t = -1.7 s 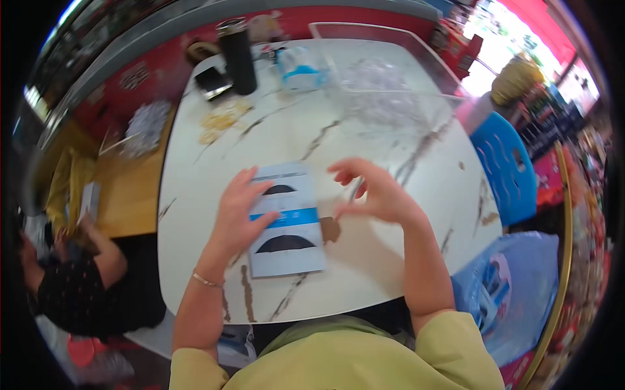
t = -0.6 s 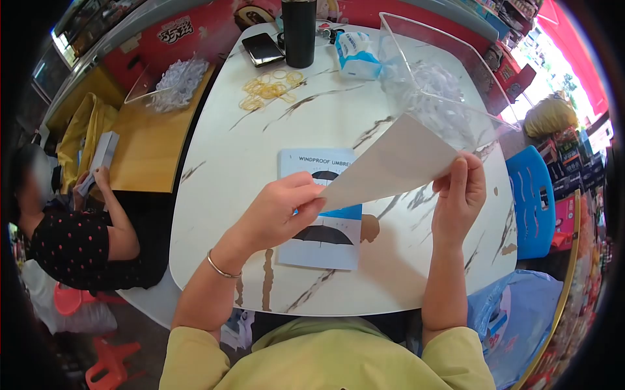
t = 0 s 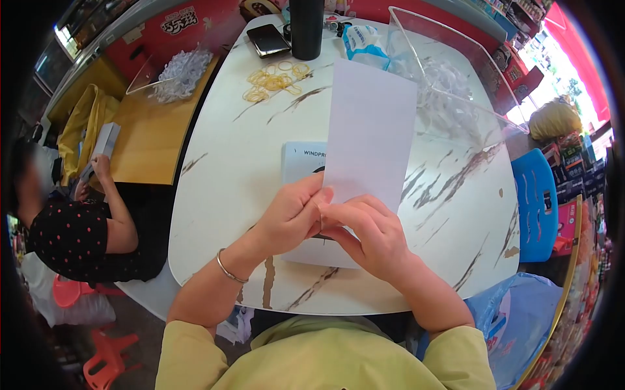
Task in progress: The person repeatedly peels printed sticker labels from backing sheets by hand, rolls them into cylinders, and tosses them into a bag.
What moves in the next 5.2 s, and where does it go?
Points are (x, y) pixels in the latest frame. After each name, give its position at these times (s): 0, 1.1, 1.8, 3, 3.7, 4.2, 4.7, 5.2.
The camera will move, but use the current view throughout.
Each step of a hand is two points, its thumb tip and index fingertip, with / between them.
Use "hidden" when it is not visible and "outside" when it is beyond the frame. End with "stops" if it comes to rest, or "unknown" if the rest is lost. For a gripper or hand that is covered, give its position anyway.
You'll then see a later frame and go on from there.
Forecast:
light blue umbrella-print label: (367, 141) (372, 150) (361, 148) (361, 170) (345, 195) (344, 185) (359, 170) (361, 171)
left hand: (326, 191)/(346, 185) (332, 197)/(348, 197) (322, 183)/(342, 176) (291, 153)/(334, 153) (328, 200)/(322, 157) (328, 200)/(336, 168) (300, 162)/(312, 151) (302, 168)/(317, 165)
right hand: (329, 228)/(326, 210) (331, 230)/(329, 216) (367, 212)/(352, 204) (382, 219)/(384, 196) (372, 214)/(372, 206) (369, 193)/(374, 174) (389, 176)/(390, 164) (389, 172)/(391, 160)

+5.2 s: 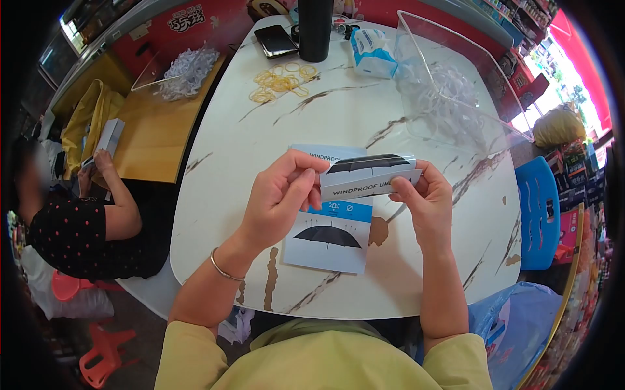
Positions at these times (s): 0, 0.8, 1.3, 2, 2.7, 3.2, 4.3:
left hand: (309, 172)/(324, 170) (318, 186)/(325, 177) unknown
right hand: (395, 178)/(398, 166) (396, 180)/(401, 169) (395, 181)/(401, 171) (394, 182)/(398, 172) (397, 179)/(397, 176) (397, 180)/(397, 177) (367, 193)/(398, 161)

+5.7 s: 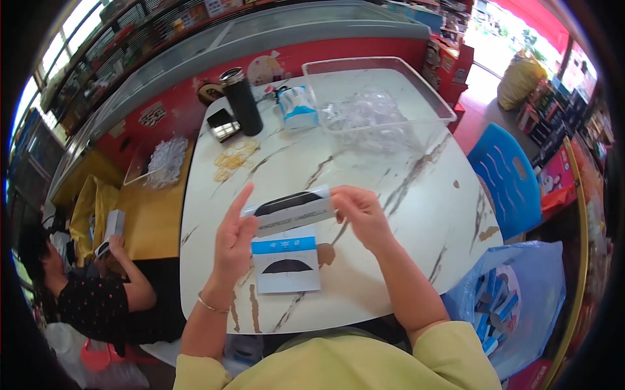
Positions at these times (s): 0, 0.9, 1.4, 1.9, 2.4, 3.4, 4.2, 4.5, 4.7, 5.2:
light blue umbrella-print label: (284, 245) (284, 245) (284, 245) (302, 207) (271, 188) (273, 195) (276, 194) (279, 195) (277, 195) (268, 192)
thin white backing strip: hidden hidden hidden hidden hidden hidden hidden (246, 239) (238, 240) (288, 166)
left hand: (253, 220)/(246, 188) (184, 371)/(221, 338) (108, 322)/(120, 326) (263, 239)/(263, 226) (235, 220)/(249, 231) (234, 223)/(253, 221) (238, 224)/(252, 227) (237, 223)/(251, 226) (234, 223)/(248, 225) (229, 219)/(245, 216)
right hand: (331, 197)/(325, 203) (338, 214)/(338, 200) (300, 289)/(276, 256) (300, 186)/(293, 184) (252, 244)/(238, 233) (246, 252)/(233, 243) (247, 249)/(235, 243) (256, 240)/(241, 233) (253, 236)/(236, 235) (302, 170)/(289, 162)

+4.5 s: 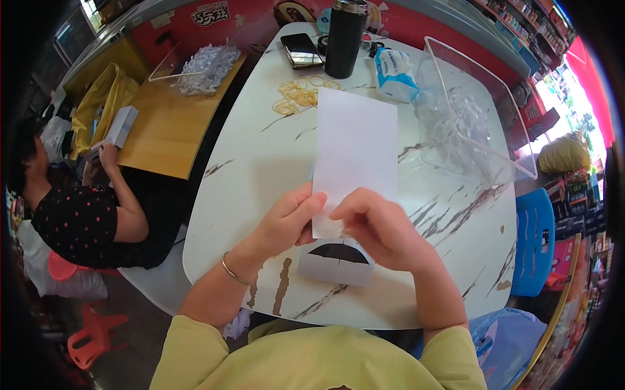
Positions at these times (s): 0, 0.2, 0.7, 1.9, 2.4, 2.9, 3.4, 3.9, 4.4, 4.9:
light blue umbrella-print label: (355, 164) (353, 163) (345, 155) (345, 154) (338, 223) (355, 222) (356, 211) (359, 218) (375, 205) (376, 204)
thin white backing strip: (337, 226) (329, 226) (440, 162) hidden hidden hidden hidden hidden hidden hidden
left hand: (320, 193)/(334, 202) (318, 192)/(333, 199) (315, 185)/(335, 187) (316, 188)/(333, 193) (275, 167)/(337, 172) (340, 233)/(349, 187) (341, 223)/(351, 194) (347, 233)/(359, 204) (323, 195)/(334, 184) (325, 203)/(338, 192)
right hand: (348, 229)/(338, 219) (349, 226)/(333, 221) (450, 175)/(450, 161) (519, 144)/(521, 127) (381, 269)/(377, 262) (384, 250)/(384, 238) (391, 221)/(400, 200) (385, 224)/(388, 211) (403, 215)/(406, 202) (404, 212)/(407, 202)

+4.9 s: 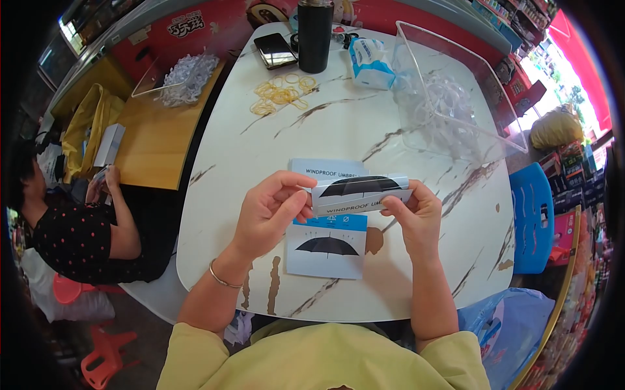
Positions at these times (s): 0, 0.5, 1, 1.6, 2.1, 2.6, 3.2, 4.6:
left hand: (300, 196)/(312, 184) (307, 208)/(315, 191) (310, 211)/(316, 194) (310, 208)/(314, 196) (309, 207)/(314, 196) (306, 202)/(308, 194) (304, 200)/(306, 194) (303, 198)/(305, 188)

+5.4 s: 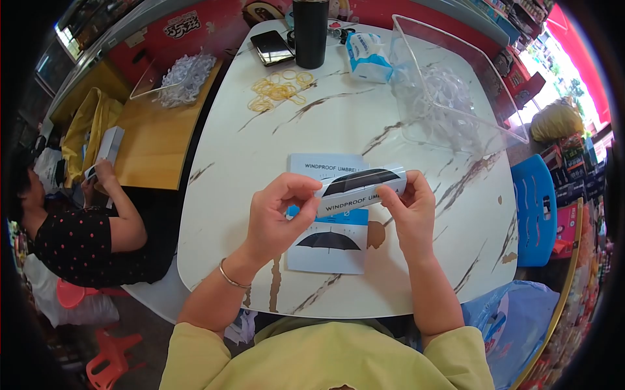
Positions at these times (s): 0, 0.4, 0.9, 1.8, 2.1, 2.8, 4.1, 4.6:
left hand: (314, 203)/(316, 187) (320, 195)/(311, 172) (323, 209)/(327, 185) (324, 200)/(317, 168) (313, 208)/(313, 159) (313, 202)/(317, 156) (311, 193)/(316, 172) (313, 204)/(320, 178)
right hand: (381, 187)/(391, 184) (371, 197)/(385, 190) (362, 197)/(391, 173) (373, 193)/(387, 177) (391, 181)/(392, 179) (403, 176)/(395, 190) (517, 194)/(500, 179) (350, 272)/(333, 222)

